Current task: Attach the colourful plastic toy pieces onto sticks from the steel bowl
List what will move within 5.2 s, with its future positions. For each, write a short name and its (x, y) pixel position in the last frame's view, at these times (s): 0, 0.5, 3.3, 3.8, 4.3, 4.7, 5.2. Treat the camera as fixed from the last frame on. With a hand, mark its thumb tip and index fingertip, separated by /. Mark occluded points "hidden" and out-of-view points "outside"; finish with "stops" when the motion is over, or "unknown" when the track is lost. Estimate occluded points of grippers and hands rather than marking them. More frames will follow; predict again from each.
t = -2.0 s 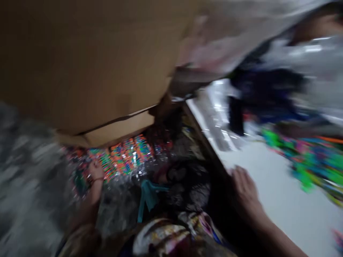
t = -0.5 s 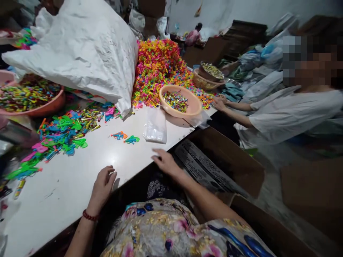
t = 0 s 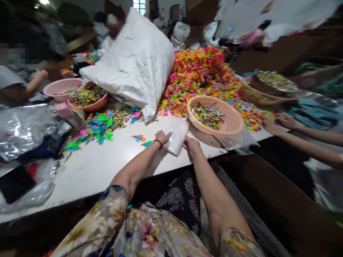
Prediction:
stack of clear plastic bags: (176, 136) (178, 140) (115, 141) (116, 146) stops
handful of colourful sticks: hidden hidden hidden hidden hidden (120, 116) (98, 82)
right hand: (183, 133)/(184, 138) (179, 142)/(179, 137) (111, 112)/(113, 111) unknown

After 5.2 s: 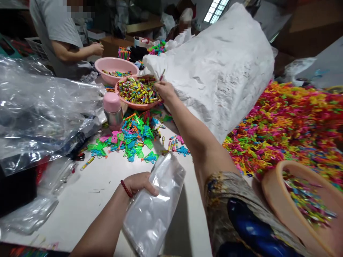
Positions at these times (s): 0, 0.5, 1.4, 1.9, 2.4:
stack of clear plastic bags: (155, 205) (157, 212) (158, 201) (155, 201) (154, 207)
left hand: (158, 197)/(159, 192) (156, 204)/(159, 198) (151, 194)/(159, 185) (153, 195)/(159, 187) (155, 197)/(158, 192)
right hand: (155, 85)/(155, 87) (163, 130)/(168, 123) (156, 132)/(156, 125) (158, 128)/(159, 128) (158, 102)/(161, 102)

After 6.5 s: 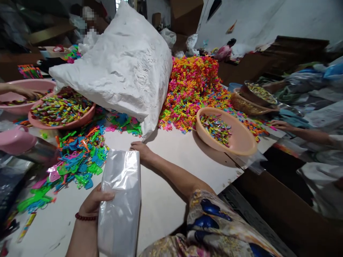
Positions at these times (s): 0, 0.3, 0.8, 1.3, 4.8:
stack of clear plastic bags: (121, 202) (121, 202) (121, 202) (121, 203) (141, 218)
left hand: (114, 196)/(121, 184) (115, 196)/(123, 185) (117, 195)/(123, 185) (116, 197)/(123, 184) (124, 217)/(128, 205)
right hand: (131, 151)/(131, 150) (160, 130)/(159, 129) (160, 138)/(158, 135) (103, 113)/(105, 106) (131, 221)/(128, 210)

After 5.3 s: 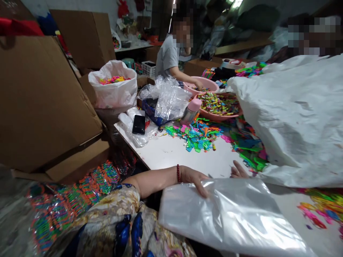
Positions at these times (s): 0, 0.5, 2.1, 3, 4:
stack of clear plastic bags: (230, 216) (205, 206) (200, 202) (170, 173) (108, 145)
left hand: (206, 197)/(220, 199) (198, 195)/(208, 189) (190, 189)/(196, 178) (163, 164)/(162, 153) (102, 143)/(102, 139)
right hand: (236, 165)/(234, 163) (248, 189)/(243, 174) (242, 187)/(212, 185) (201, 181)/(197, 174) (138, 130)/(145, 118)

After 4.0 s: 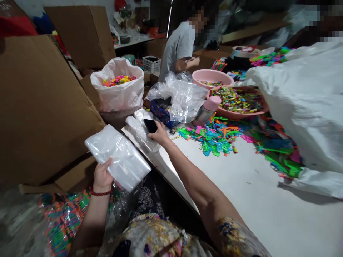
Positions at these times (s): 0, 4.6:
black smartphone: (151, 126) (191, 141)
left hand: (112, 157)/(110, 150) outside
right hand: (149, 136)/(155, 122) outside

